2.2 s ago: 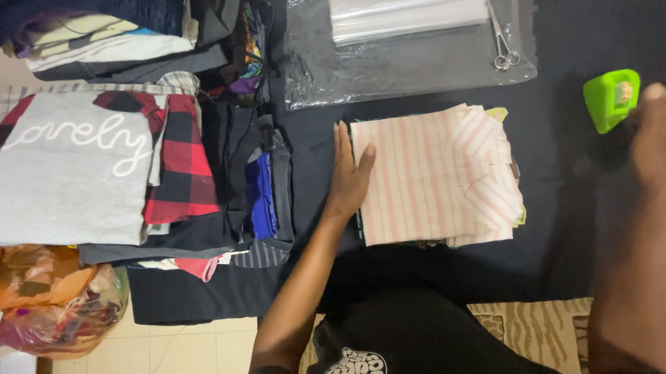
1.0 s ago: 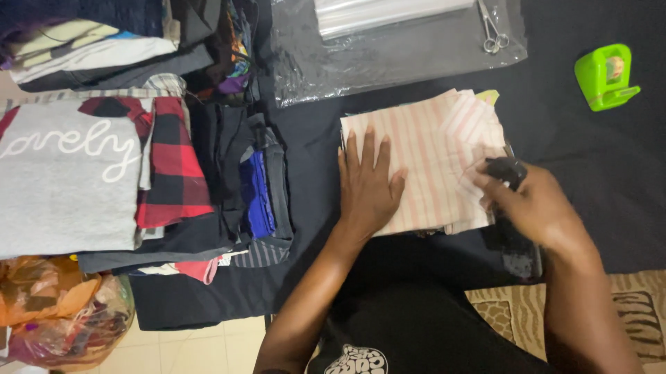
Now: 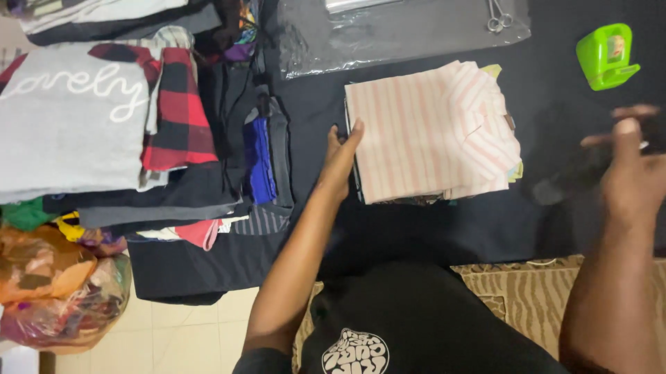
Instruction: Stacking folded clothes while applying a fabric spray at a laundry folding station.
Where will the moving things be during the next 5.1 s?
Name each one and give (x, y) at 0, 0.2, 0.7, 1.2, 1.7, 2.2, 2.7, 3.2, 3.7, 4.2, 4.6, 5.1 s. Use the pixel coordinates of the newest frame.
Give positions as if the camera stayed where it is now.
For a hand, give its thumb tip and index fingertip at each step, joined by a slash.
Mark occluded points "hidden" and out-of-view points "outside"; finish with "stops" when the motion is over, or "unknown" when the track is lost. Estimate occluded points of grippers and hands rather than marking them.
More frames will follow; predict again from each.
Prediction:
black spray bottle: (589, 168) (601, 130) (587, 107) (574, 103) stops
grey "lovely" top with red plaid sleeves: (88, 117) (88, 117) (88, 117) (88, 117) (88, 117) (88, 117) (122, 135) (99, 140) (97, 83) (68, 153) (118, 155) (90, 149)
left hand: (359, 128)/(339, 131) (363, 134)/(370, 145) (366, 145)/(376, 153) (364, 136)/(365, 138) (370, 135)/(369, 134) (314, 160)/(311, 137) (36, 133)/(33, 133) (32, 124)/(20, 118) (7, 85)/outside outside outside (90, 210)/(98, 207)
right hand: (626, 125)/(636, 110) (657, 85)/(639, 80) (635, 64)/(622, 71) (521, 131)/(553, 94) (448, 143)/(463, 114) (429, 109)/(435, 85) (167, 110)/(174, 127) (123, 117)/(155, 124) (144, 118)/(131, 96) (64, 108)/(72, 93) (130, 115)/(148, 95) (98, 100)/(116, 101)

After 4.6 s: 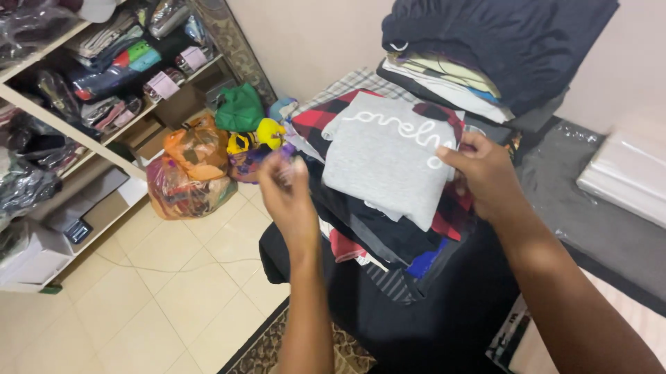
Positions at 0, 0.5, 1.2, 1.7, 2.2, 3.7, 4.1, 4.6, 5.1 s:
grey "lovely" top with red plaid sleeves: (387, 158) (394, 149) (402, 145) (408, 134) (603, 218) outside outside outside outside
left hand: (307, 158)/(285, 150) (355, 187)/(347, 181) (371, 144)/(376, 136) (393, 131)/(394, 123) (576, 237)/(574, 210) (528, 296)/(543, 277) (580, 304)/(615, 290) (616, 307)/(619, 277) (636, 272)/(660, 267)
right hand: (440, 149)/(453, 140) (446, 131)/(451, 138) (452, 140)/(449, 135) (510, 143)/(499, 156) outside outside outside outside outside

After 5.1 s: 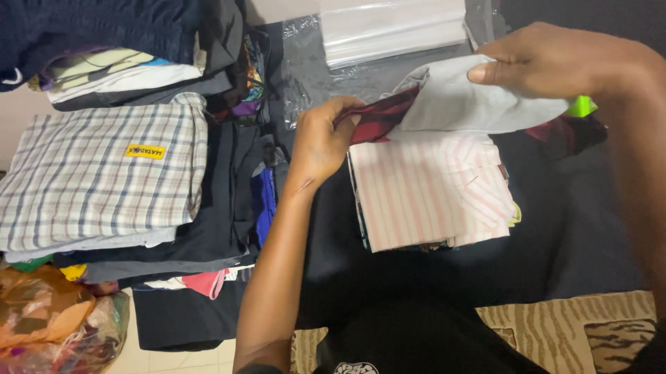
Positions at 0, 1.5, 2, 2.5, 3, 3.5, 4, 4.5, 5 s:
black spray bottle: (585, 133) (585, 133) (585, 133) (585, 133) (585, 133) (585, 133) (585, 133) (585, 133) (590, 152)
grey "lovely" top with red plaid sleeves: (463, 99) (430, 179) (430, 183) (426, 189) (426, 189) (426, 184) (424, 179) (433, 182) (433, 182)
left hand: (351, 125)/(360, 109) (338, 186)/(326, 153) (338, 205)/(334, 175) (366, 195)/(338, 168) (357, 185)/(340, 179) (343, 172)/(364, 170) (343, 171)/(363, 170) (320, 166)/(333, 164) (398, 171)/(371, 133)
right hand: (480, 77)/(491, 80) (429, 240)/(423, 176) (430, 237)/(417, 200) (402, 206)/(408, 160) (429, 185)/(443, 144) (485, 170)/(476, 166) (481, 174)/(471, 170) (629, 140)/(656, 130) (590, 134)/(595, 118)

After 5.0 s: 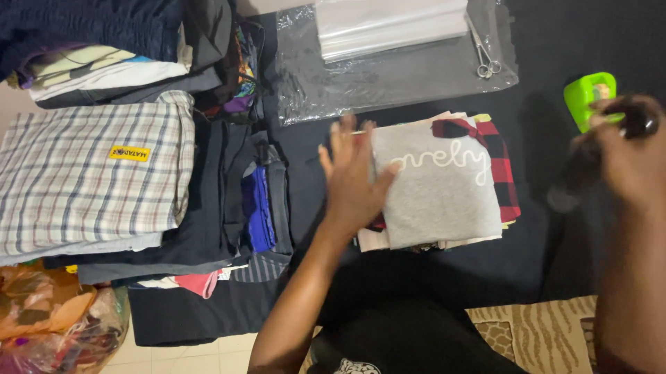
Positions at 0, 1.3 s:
black spray bottle: (591, 158) (518, 202)
left hand: (394, 167)/(366, 128) (418, 183)/(407, 150)
right hand: (599, 127)/(604, 110) (477, 166)/(482, 179)

